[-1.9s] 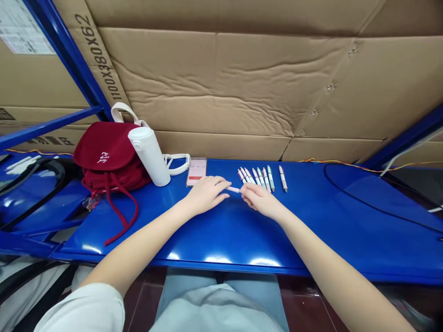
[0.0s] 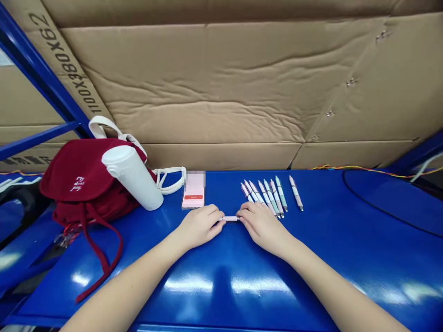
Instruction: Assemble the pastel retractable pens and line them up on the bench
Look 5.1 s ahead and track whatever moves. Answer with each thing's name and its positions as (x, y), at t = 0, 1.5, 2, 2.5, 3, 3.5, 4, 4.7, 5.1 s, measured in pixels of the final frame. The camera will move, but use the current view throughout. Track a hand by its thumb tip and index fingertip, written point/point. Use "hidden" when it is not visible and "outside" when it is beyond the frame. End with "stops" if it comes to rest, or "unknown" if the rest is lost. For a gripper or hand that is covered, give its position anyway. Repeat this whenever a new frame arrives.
pink and white retractable pen: (224, 219) (216, 212) (222, 222) (220, 216) (216, 211) (217, 216) (217, 215) (217, 219) (219, 222)
left hand: (223, 220)/(224, 217) (216, 214)/(217, 214) (222, 224)/(226, 225) (220, 219)/(222, 219) (217, 215)/(215, 215) (217, 219)/(216, 219) (217, 219)/(216, 217) (217, 222)/(216, 221) (218, 225)/(219, 220)
right hand: (241, 216)/(237, 217) (246, 217)/(242, 218) (232, 227)/(229, 213) (233, 223)/(231, 217) (242, 211)/(239, 211) (239, 215)/(236, 214) (236, 225)/(233, 214) stops

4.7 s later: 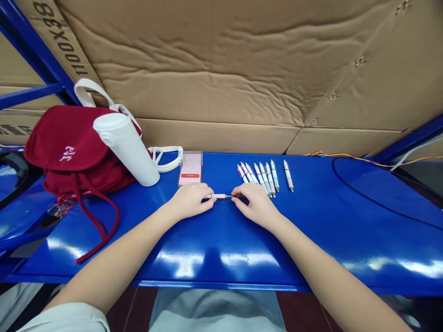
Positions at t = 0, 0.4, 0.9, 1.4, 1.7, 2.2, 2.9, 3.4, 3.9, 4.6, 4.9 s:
pink and white retractable pen: (215, 196) (217, 198) (218, 198) (219, 198) (219, 198) (219, 200) (220, 198) (229, 172) (212, 180) stops
pink and white retractable pen: (244, 178) (244, 178) (244, 178) (244, 178) (244, 178) (244, 178) (244, 178) (244, 178) (247, 180) (222, 195) (222, 197)
left hand: (214, 199)/(213, 198) (215, 201)/(216, 198) (215, 201)/(217, 199) (216, 200)/(217, 199) (215, 200)/(217, 199) (216, 202)/(218, 200) (216, 202)/(218, 200) (213, 189)/(214, 170) (215, 195)/(215, 188) (216, 195)/(219, 189) (217, 198)/(217, 196)
right hand: (235, 198)/(232, 198) (233, 200)/(230, 200) (232, 200)/(229, 200) (231, 199)/(228, 197) (232, 198)/(231, 201) (230, 201)/(229, 200) (229, 205)/(229, 203) (242, 187)/(243, 194) (247, 189)/(257, 193) (235, 200)/(234, 205) (236, 199)/(237, 202)

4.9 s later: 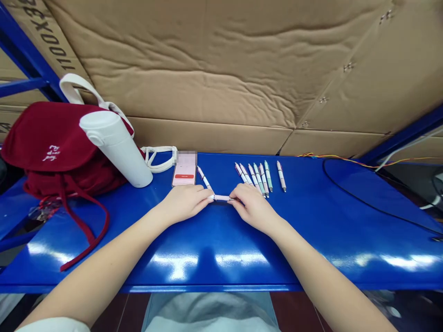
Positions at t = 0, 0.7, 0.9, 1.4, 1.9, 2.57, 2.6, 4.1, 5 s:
pink and white retractable pen: (216, 197) (212, 197) (212, 197) (212, 198) (212, 198) (210, 195) stops
left hand: (211, 199)/(211, 197) (212, 199)/(202, 199) (212, 199)/(202, 199) (212, 201)/(202, 201) (211, 200)/(202, 201) (211, 197)/(204, 196) (211, 197)/(203, 196) (209, 199)/(205, 199) (205, 196)/(203, 196)
right hand: (229, 200)/(230, 203) (227, 200)/(226, 202) (226, 200)/(225, 198) (226, 199)/(226, 205) (227, 202)/(226, 203) (239, 197)/(238, 199) (240, 198)/(238, 200) (232, 200)/(228, 196) (230, 196)/(228, 197)

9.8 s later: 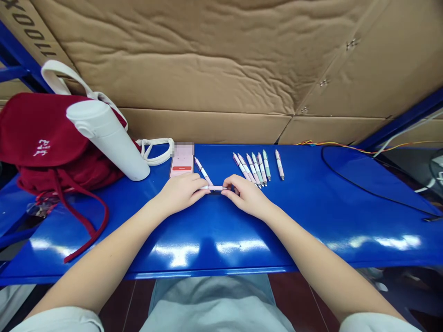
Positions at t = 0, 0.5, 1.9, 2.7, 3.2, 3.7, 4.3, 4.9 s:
pink and white retractable pen: (211, 188) (214, 168) (209, 174) stops
pink and white retractable pen: (242, 168) (242, 168) (213, 183) (212, 187) (212, 186) (212, 186) (210, 189) (208, 196)
small metal pen tip: hidden hidden hidden hidden hidden hidden (235, 187) (223, 195)
left hand: (208, 190)/(207, 189) (201, 178)/(204, 162) (207, 184)/(211, 181) (210, 189)/(210, 186) (208, 188)/(209, 185) (208, 189)/(209, 186) (209, 191)/(209, 188) (212, 201)/(209, 195)
right hand: (223, 192)/(222, 190) (228, 183)/(230, 189) (229, 181)/(230, 192) (225, 186)/(228, 196) (224, 189)/(224, 186) (231, 190)/(233, 191) (239, 186)/(233, 185) (225, 195)/(224, 193)

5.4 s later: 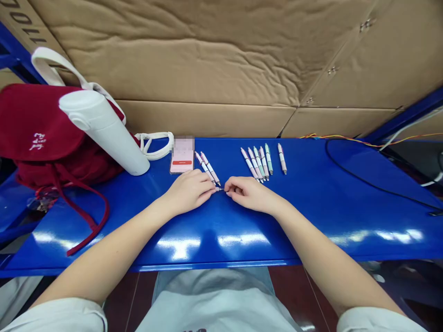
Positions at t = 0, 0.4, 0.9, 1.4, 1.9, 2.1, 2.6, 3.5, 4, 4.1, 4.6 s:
pink and white retractable pen: (213, 190) (215, 189) (215, 189) (207, 189) (208, 189) (209, 188) (210, 186) (209, 182) (210, 182) (210, 183) (213, 184)
small metal pen tip: hidden hidden hidden (226, 196) (226, 196) (226, 196) (226, 196) (226, 196) (228, 191) (228, 190) (230, 185)
left hand: (215, 190)/(214, 191) (215, 192)/(214, 192) (215, 190)/(215, 191) (206, 189)/(204, 184) (204, 190)/(202, 189) (205, 189)/(203, 189) (205, 188)/(204, 188) (203, 183)/(200, 183) (203, 185)/(201, 185) (204, 185)/(202, 185) (206, 185)/(205, 185)
right hand: (229, 193)/(225, 195) (225, 194)/(223, 189) (225, 191)/(223, 192) (234, 187)/(233, 190) (229, 189)/(228, 191) (230, 187)/(228, 190) (229, 185)/(228, 187) (245, 218)/(246, 202) (237, 199)/(240, 199) (236, 188)/(237, 189) (230, 184)/(231, 184)

